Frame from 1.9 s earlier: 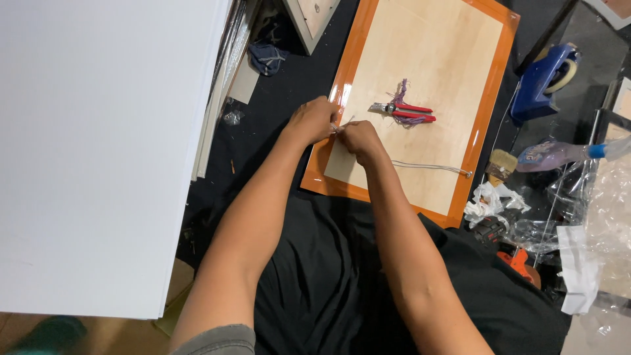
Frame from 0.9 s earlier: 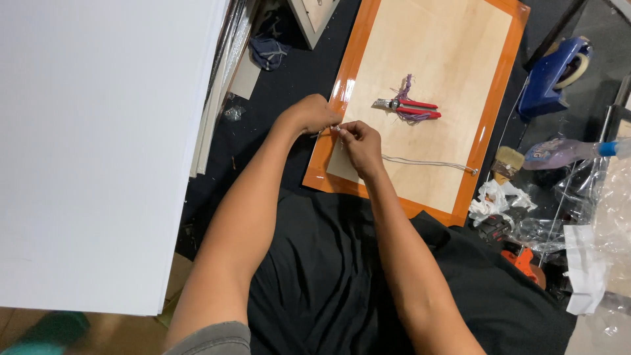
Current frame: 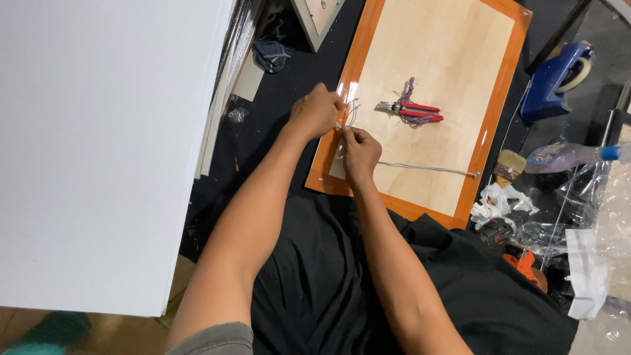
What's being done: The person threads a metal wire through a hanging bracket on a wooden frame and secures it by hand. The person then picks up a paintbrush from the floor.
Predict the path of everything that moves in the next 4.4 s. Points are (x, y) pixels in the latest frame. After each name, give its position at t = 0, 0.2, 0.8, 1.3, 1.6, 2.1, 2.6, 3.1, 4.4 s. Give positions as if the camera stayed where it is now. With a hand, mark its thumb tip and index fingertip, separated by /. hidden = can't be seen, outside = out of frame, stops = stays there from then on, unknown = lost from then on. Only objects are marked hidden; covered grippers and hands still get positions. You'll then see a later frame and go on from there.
silver hanging wire: (396, 165) (398, 165) (398, 163) (404, 164) (409, 164) (410, 164) (403, 163) (398, 162) (398, 160)
left hand: (333, 108)/(340, 112) (338, 124)/(343, 128) (339, 126)/(342, 127) (332, 126)/(335, 122) (332, 128)/(335, 128) (338, 130)/(332, 132) (343, 128)/(335, 128) (350, 126)/(331, 123) (331, 109)/(338, 108)
right hand: (346, 127)/(344, 129) (344, 127)/(344, 129) (349, 125)/(358, 122) (349, 130)/(348, 133) (347, 131)/(346, 137) (344, 126)/(342, 128) (342, 129)/(341, 131) (341, 131)/(341, 127) (347, 122)/(346, 125)

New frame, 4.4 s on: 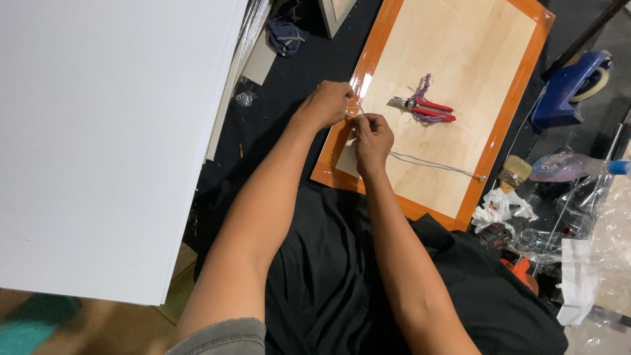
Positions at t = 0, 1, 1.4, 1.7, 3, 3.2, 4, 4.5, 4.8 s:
silver hanging wire: (408, 159) (407, 154) (409, 154) (409, 153) (430, 159) stops
left hand: (343, 100)/(351, 99) (348, 110)/(348, 116) (349, 105)/(350, 111) (347, 103)/(350, 114) (349, 111)/(350, 112) stops
right hand: (359, 115)/(358, 118) (359, 112)/(360, 110) (355, 109)/(356, 105) (353, 104)/(352, 104) (359, 116)/(354, 116) stops

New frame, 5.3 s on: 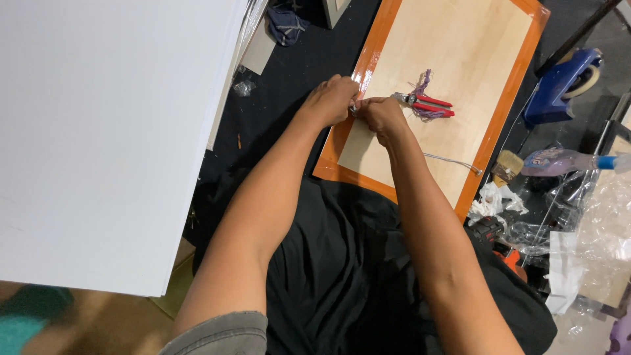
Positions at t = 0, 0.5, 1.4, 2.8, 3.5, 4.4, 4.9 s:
silver hanging wire: (428, 156) (431, 155) (431, 157) (422, 151) (419, 151) (412, 156) (413, 157)
left hand: (353, 102)/(349, 106) (353, 101)/(353, 105) (354, 105)/(353, 109) (356, 116)/(350, 123) (346, 108)/(342, 119) (331, 111)/(331, 121) (335, 116)/(327, 115)
right hand: (357, 108)/(353, 108) (359, 112)/(358, 111) (357, 113)/(358, 113) (354, 115)/(346, 107) (356, 114)/(352, 112) (360, 119)/(361, 120) (359, 114)/(359, 111)

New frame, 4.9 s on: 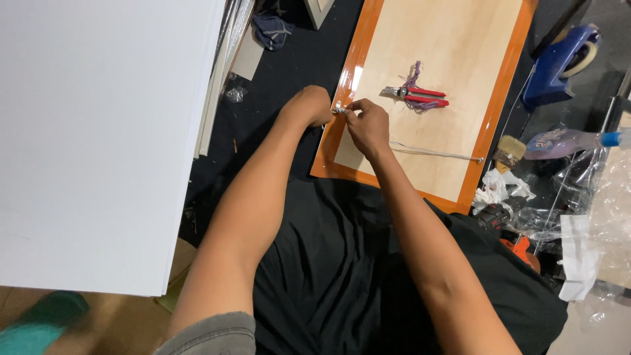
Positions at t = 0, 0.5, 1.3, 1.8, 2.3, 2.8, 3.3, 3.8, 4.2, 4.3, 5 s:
left hand: (325, 115)/(318, 114) (342, 119)/(337, 110) (340, 111)/(341, 109) (342, 109)/(346, 109) (336, 115)/(333, 108) (331, 121)/(329, 115) (331, 114)/(322, 108) (330, 110)/(326, 105) (330, 110)/(326, 104) (329, 109)/(325, 102) (349, 121)/(354, 107)
right hand: (350, 111)/(349, 108) (350, 109)/(351, 110) (345, 107)/(346, 115) (350, 108)/(347, 119) (347, 109)/(350, 113) (343, 114)/(344, 110) (343, 117)/(348, 110) (344, 117)/(344, 107) (351, 106)/(351, 112) (340, 114)/(351, 111) (361, 113)/(361, 118)

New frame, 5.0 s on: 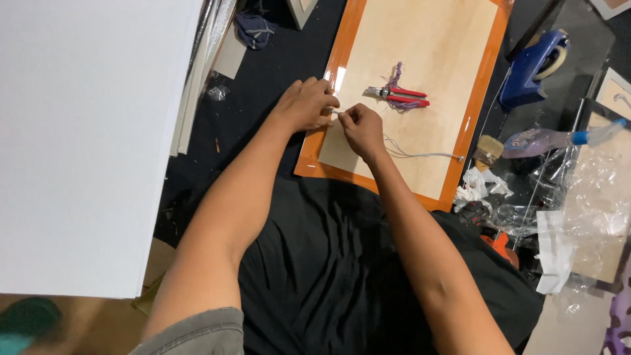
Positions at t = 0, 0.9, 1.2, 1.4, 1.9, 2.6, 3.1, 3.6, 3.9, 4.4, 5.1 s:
silver hanging wire: (397, 151) (394, 150) (402, 164) (374, 161) (360, 180) (364, 178) (375, 185) stops
wide paintbrush: (487, 153) (487, 153) (487, 153) (487, 153) (487, 153) (487, 153) (487, 153) (505, 145) (583, 131) (520, 213) (567, 248)
left hand: (332, 121)/(336, 107) (328, 113)/(326, 110) (327, 116)/(326, 108) (327, 117)/(314, 103) (308, 122)/(301, 123) (398, 153)/(388, 134) (359, 109)/(350, 93) (349, 97)/(344, 74) (358, 109)/(349, 92) (359, 120)/(349, 104) (357, 123)/(346, 113)
right hand: (343, 113)/(344, 118) (342, 116)/(343, 123) (352, 146)/(352, 143) (385, 182)/(381, 164) (371, 201)/(365, 185) (380, 187)/(379, 158) (507, 185)/(504, 183) (495, 152)/(512, 156) (573, 135)/(586, 139) (520, 233)/(530, 226) (559, 266)/(584, 260)

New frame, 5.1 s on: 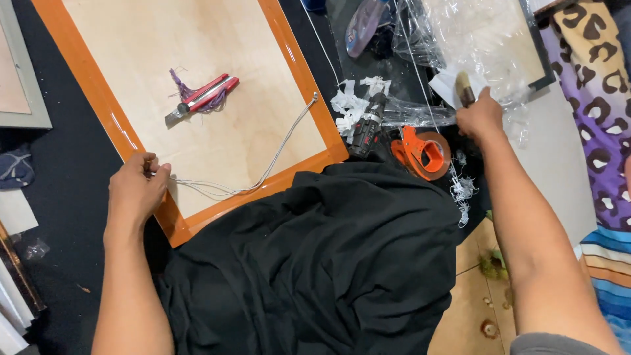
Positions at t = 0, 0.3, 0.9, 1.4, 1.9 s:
right hand: (467, 116)/(487, 90) (447, 110)/(478, 97) (449, 114)/(479, 96) (458, 110)/(490, 105) (466, 102)/(470, 109)

